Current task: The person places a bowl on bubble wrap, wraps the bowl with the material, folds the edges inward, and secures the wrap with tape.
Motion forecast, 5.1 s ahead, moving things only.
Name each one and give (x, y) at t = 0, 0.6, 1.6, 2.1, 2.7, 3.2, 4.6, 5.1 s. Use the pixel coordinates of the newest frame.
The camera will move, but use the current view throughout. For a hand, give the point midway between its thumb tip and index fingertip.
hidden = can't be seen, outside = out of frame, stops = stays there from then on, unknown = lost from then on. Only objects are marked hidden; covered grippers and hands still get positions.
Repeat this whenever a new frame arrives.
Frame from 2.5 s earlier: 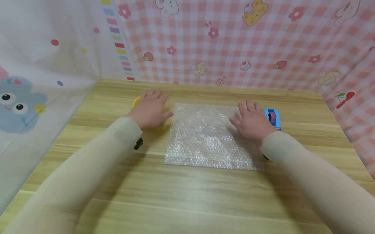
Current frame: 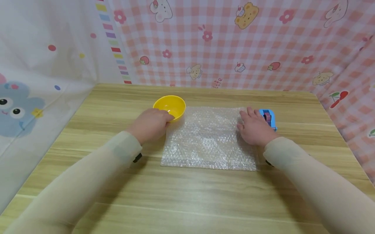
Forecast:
yellow bowl: (169, 109) (199, 118) (211, 126) stops
left hand: (171, 124) (195, 133) (205, 141) stops
right hand: (235, 118) (233, 115) (233, 115) (233, 115) (235, 110) (234, 110) (213, 118) (211, 123)

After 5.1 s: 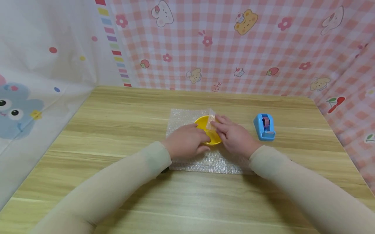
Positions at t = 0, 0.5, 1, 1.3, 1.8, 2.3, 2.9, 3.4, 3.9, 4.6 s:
left hand: (207, 145) (199, 128) (199, 128) unknown

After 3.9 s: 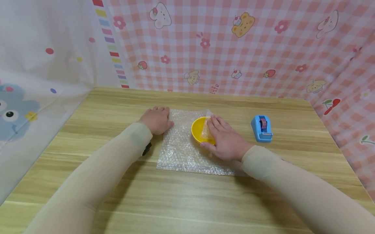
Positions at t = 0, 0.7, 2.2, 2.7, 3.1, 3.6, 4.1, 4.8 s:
left hand: (171, 115) (175, 118) (181, 111) (179, 109) (180, 108) (184, 114) (188, 111) (191, 112)

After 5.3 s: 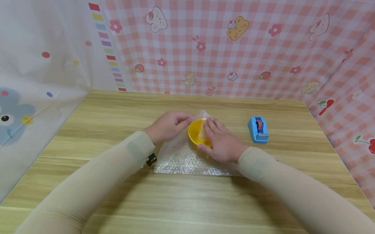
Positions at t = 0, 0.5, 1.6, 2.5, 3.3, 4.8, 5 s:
left hand: (194, 119) (200, 124) (205, 126) (207, 131) (208, 131) unknown

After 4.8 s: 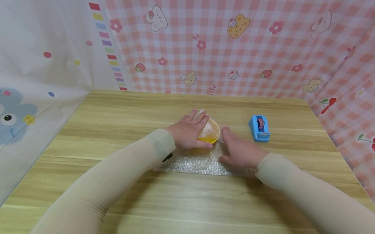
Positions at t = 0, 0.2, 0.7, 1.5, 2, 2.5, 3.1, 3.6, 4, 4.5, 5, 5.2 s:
bubble wrap sheet: hidden (203, 149) (203, 149) (202, 149) (202, 150) (202, 150) (202, 149) (200, 149) (199, 149) (196, 148) stops
right hand: (217, 141) (220, 143) (223, 148) (226, 150) (232, 155) (233, 152) (230, 142) (224, 138) (219, 132) (216, 128) (211, 130) (211, 130)

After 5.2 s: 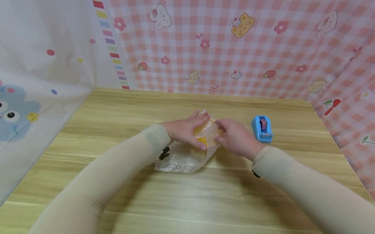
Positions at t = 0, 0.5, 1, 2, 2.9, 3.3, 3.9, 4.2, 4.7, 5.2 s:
left hand: (207, 131) (207, 128) (208, 129) (207, 125) (196, 115) (196, 121) (197, 124) (197, 123) (195, 123) (184, 131)
right hand: (213, 130) (209, 132) (205, 131) (201, 130) (194, 128) (194, 127) (194, 125) stops

